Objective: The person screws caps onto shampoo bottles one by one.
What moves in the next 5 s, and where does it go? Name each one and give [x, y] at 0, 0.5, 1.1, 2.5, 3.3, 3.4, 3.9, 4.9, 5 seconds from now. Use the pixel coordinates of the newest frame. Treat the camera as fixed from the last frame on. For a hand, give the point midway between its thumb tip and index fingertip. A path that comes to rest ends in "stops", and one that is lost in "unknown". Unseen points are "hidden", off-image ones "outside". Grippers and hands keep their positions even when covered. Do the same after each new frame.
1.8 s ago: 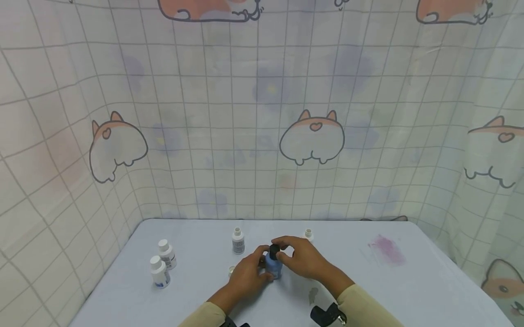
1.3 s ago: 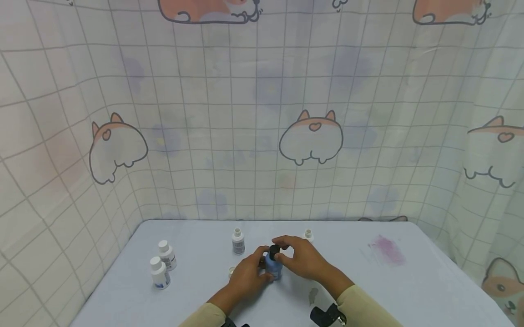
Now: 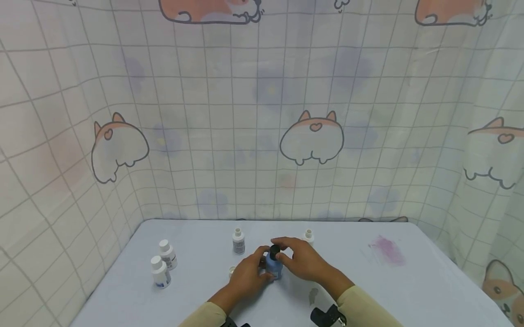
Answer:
blue shampoo bottle: [274, 267] [274, 267] [274, 266] [274, 262] [273, 255] [273, 254] [274, 251] stops
black bottle cap: [275, 250] [275, 250] [275, 250] [275, 247] [273, 240] [273, 238] [275, 236] stops
left hand: [272, 258] [271, 258] [272, 259] [272, 255] [270, 248] [270, 247] [272, 245] stops
right hand: [273, 245] [273, 246] [273, 246] [280, 245] [284, 246] stops

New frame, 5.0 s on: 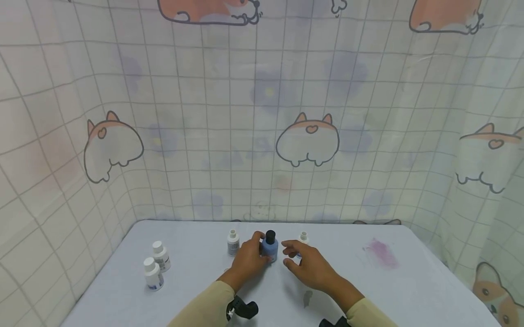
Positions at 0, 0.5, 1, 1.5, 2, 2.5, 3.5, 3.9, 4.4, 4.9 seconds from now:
left hand: [267, 245] [266, 245] [264, 247] [248, 233] [229, 231] [227, 234] [232, 234] stops
right hand: [282, 248] [280, 249] [277, 251] [272, 254] [264, 258] [256, 261] [243, 266] [239, 267] [235, 267] [232, 268]

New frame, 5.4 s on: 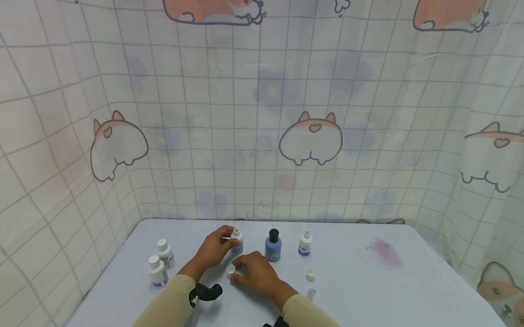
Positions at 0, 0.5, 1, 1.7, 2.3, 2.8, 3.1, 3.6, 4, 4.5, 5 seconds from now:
small white bottle: [237, 243] [237, 242] [237, 245] [237, 253] [237, 264] stops
white bottle cap: [231, 271] [234, 270] [241, 270] [249, 269] [253, 269] [254, 264] [253, 260] [252, 254] [247, 252] [242, 249] [238, 251]
left hand: [238, 232] [238, 232] [238, 234] [237, 241] [238, 252] [239, 255] [238, 259] stops
right hand: [232, 267] [234, 268] [241, 269] [248, 268] [252, 267] [253, 262] [251, 257] [249, 251] [244, 250] [241, 246] [235, 248]

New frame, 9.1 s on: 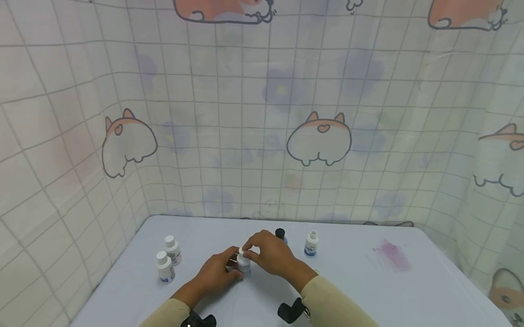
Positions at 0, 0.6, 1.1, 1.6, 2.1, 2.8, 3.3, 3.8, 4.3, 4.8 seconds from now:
small white bottle: [244, 264] [244, 264] [244, 264] [243, 264] [244, 264] [244, 264] [244, 264] [244, 261] [243, 256] [242, 251]
white bottle cap: [242, 251] [242, 251] [242, 252] [241, 253] [242, 252] [242, 253] [242, 253] [244, 250] [243, 243] [241, 238]
left hand: [244, 260] [244, 259] [244, 259] [244, 259] [244, 259] [244, 258] [244, 259] [245, 258] [243, 252] [241, 248]
right hand: [244, 250] [243, 250] [243, 249] [243, 249] [243, 249] [242, 250] [242, 250] [246, 251] [253, 253] [261, 255]

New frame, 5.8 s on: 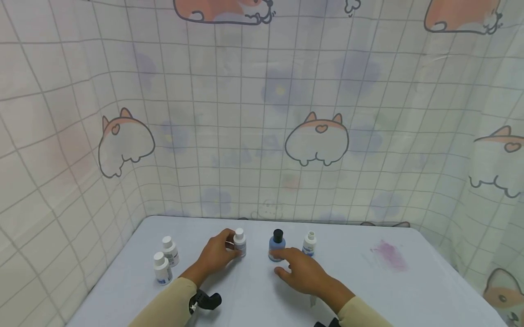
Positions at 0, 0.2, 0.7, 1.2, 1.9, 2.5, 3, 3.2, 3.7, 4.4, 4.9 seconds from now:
left hand: [240, 242] [240, 241] [240, 241] [240, 242] [235, 235] [241, 235] [254, 242] [260, 244] [274, 247] [288, 251] [294, 252]
right hand: [271, 258] [275, 258] [283, 257] [290, 258] [299, 260] [306, 260] [310, 263] stops

